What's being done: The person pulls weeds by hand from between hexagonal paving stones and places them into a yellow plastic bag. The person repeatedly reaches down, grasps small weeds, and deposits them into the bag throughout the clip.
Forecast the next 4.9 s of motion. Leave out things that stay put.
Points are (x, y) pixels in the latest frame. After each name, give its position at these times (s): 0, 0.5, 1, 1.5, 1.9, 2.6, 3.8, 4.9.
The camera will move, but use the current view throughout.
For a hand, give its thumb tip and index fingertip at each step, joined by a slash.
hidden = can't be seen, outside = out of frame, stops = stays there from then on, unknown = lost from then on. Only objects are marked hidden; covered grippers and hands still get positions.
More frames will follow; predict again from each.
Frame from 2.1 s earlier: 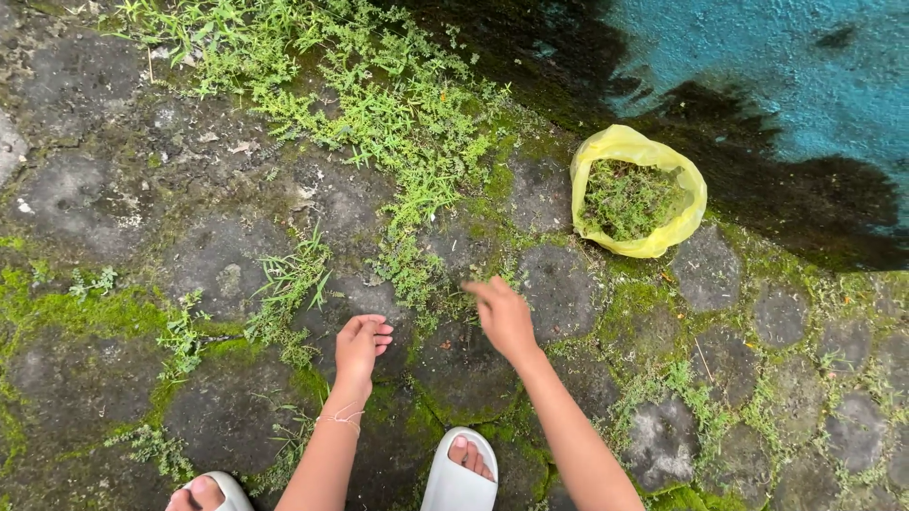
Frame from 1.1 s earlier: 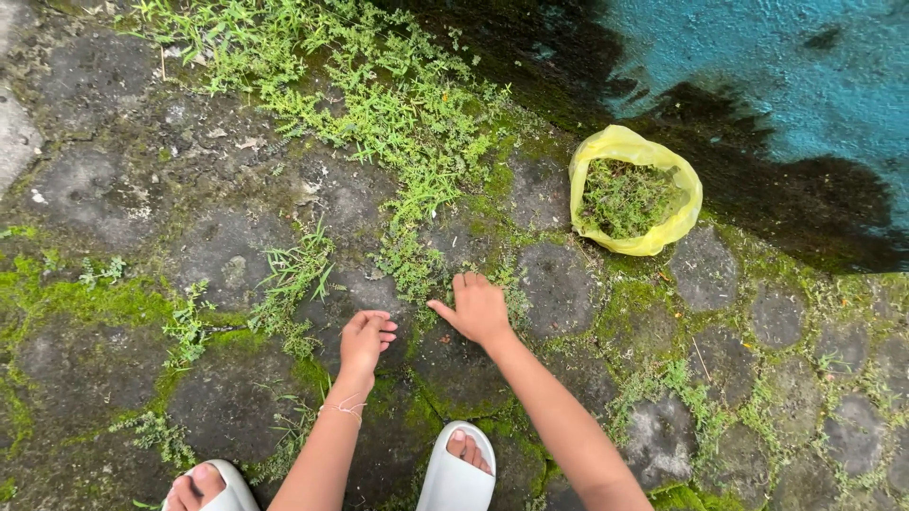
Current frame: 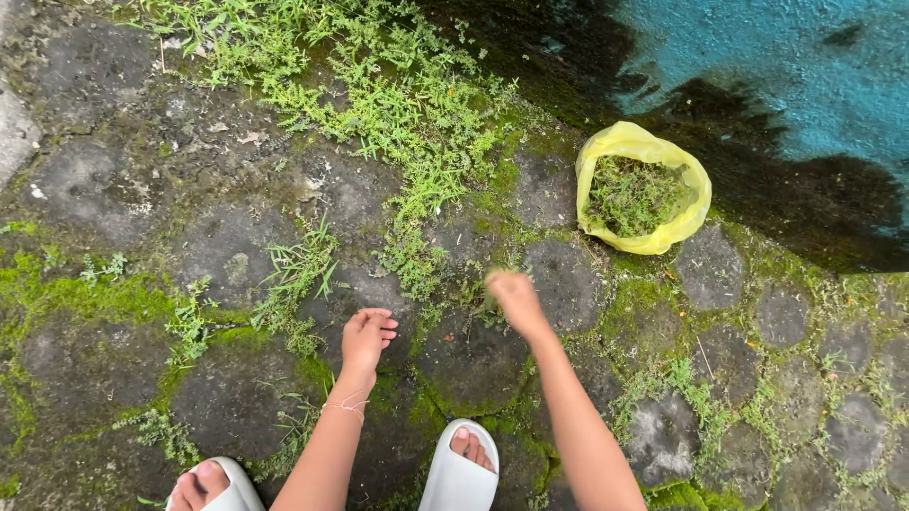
bunch of small green weeds: (491, 288) (446, 314) (468, 298) (516, 305) (421, 350) (392, 355) stops
left hand: (381, 318)/(389, 315) (375, 319)/(383, 317) (374, 319)/(382, 315) (401, 320)/(410, 320) (420, 327)/(432, 330) (396, 320)/(393, 341) stops
right hand: (490, 283)/(484, 288) (432, 320)/(435, 311) (451, 293)/(449, 294) (497, 294)/(498, 294) (417, 368)/(415, 347) (508, 273)/(508, 274) (538, 270)/(524, 279) (541, 273)/(532, 280)

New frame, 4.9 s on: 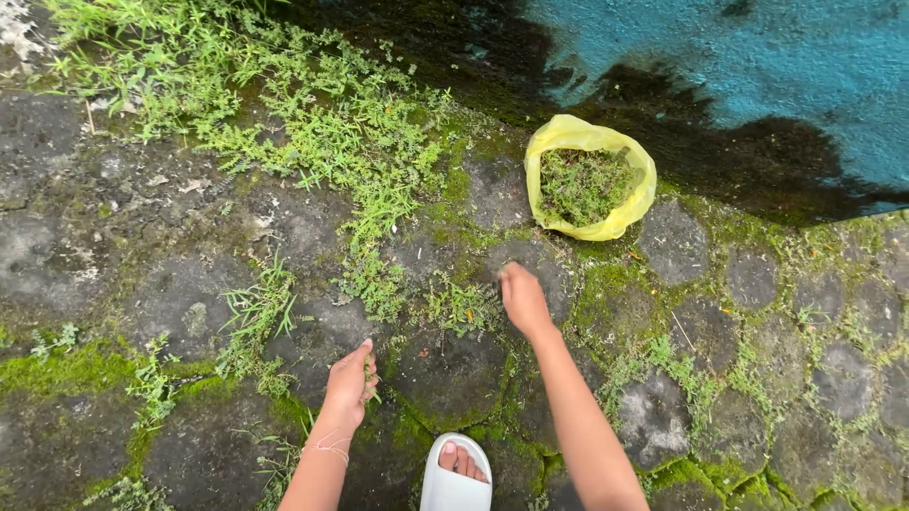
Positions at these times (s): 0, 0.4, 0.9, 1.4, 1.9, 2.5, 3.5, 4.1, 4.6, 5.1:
right hand: (505, 276)/(498, 284) (473, 316)/(492, 307) (488, 322)/(491, 325) (490, 330)/(491, 317) (502, 327)/(501, 321) (494, 328)/(501, 336) (477, 311)/(480, 304) (473, 318)/(473, 307) (476, 318)/(475, 304) (477, 306)/(478, 300)

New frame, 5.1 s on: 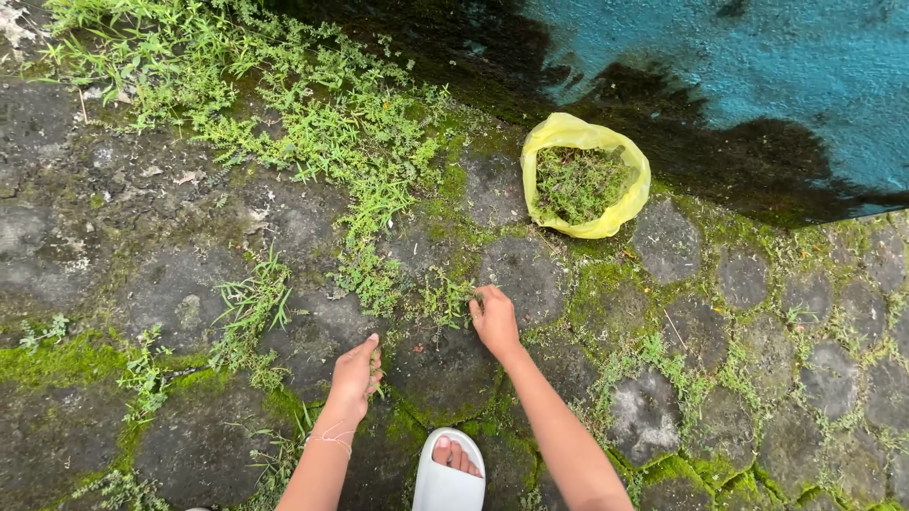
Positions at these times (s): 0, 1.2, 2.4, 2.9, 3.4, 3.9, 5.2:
right hand: (473, 300)/(475, 294) (456, 315)/(469, 275) (424, 317)/(426, 308) (411, 313)/(415, 315) (465, 302)/(448, 293) (434, 309)/(448, 301) (449, 305)/(460, 304)

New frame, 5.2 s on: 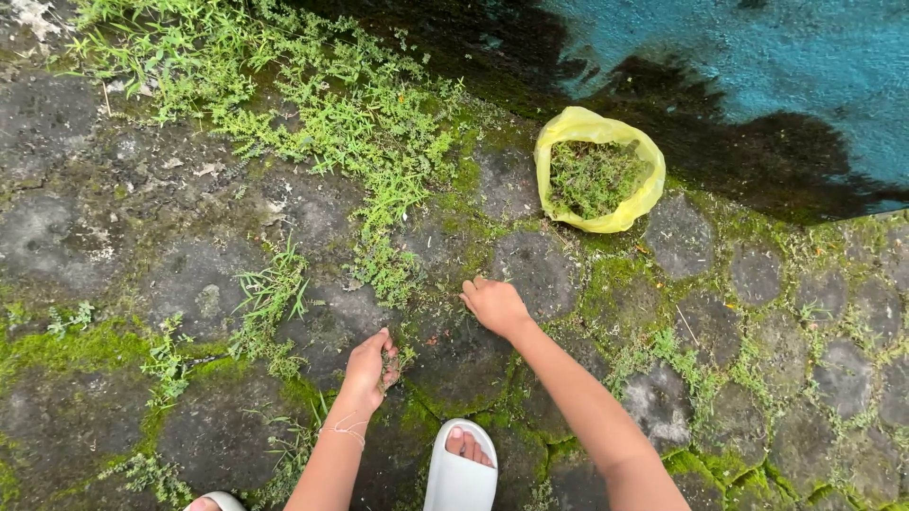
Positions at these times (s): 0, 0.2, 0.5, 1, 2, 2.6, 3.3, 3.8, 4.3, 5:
right hand: (463, 298)/(475, 296) (461, 301)/(471, 300) (431, 352)/(427, 353) (477, 312)/(498, 302) (476, 304)/(482, 300) (460, 309)/(487, 313) (480, 299)/(484, 311) (459, 299)/(466, 296) (467, 315)/(499, 307) (503, 292)/(509, 291)

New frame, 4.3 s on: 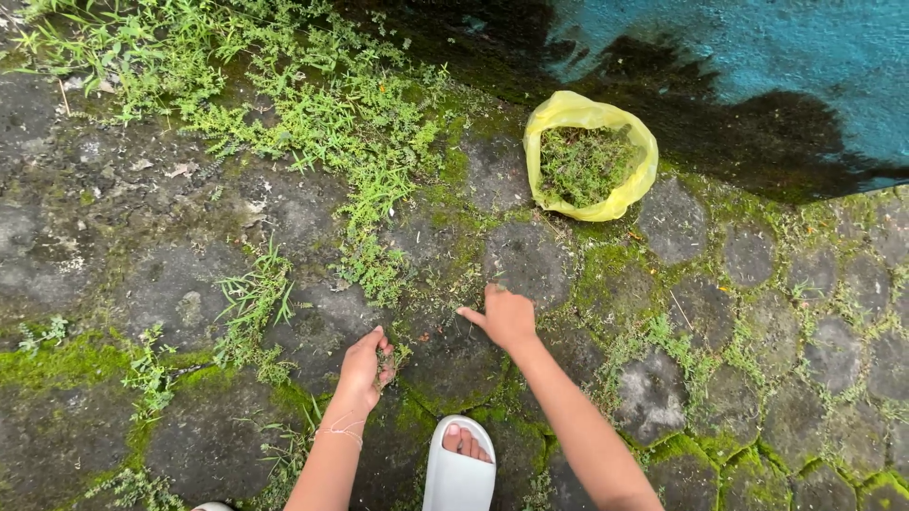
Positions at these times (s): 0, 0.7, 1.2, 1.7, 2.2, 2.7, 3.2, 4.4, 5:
right hand: (458, 311)/(492, 301) (495, 285)/(501, 283) (484, 301)/(492, 295) (491, 272)/(490, 273) (478, 278)/(478, 273) (456, 296)/(453, 281) (445, 301)/(452, 298) (422, 304)/(450, 287) (454, 232)/(457, 250)

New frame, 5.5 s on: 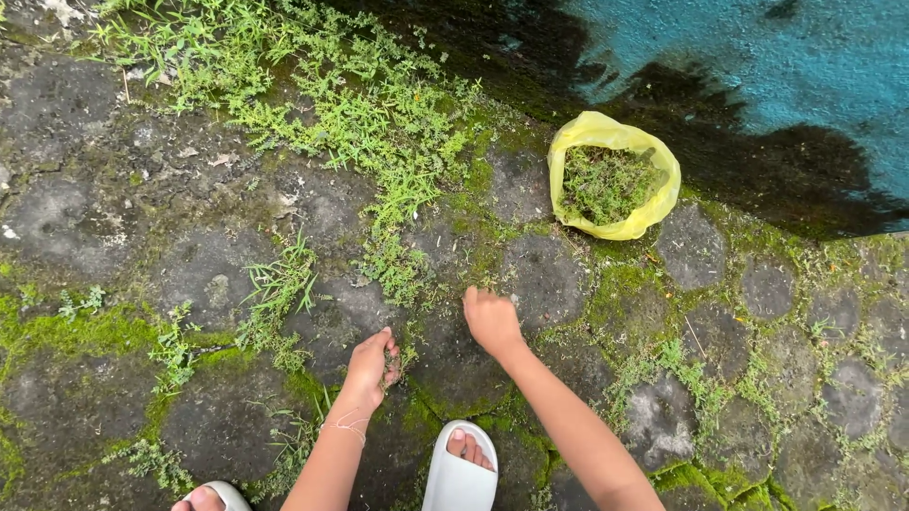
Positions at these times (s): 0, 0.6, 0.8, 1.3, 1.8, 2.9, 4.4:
right hand: (466, 305)/(476, 307) (449, 294)/(448, 284) (442, 297)/(444, 293) (461, 307)/(474, 316) (471, 306)/(473, 314) (471, 298)/(479, 301) (444, 294)/(442, 311)

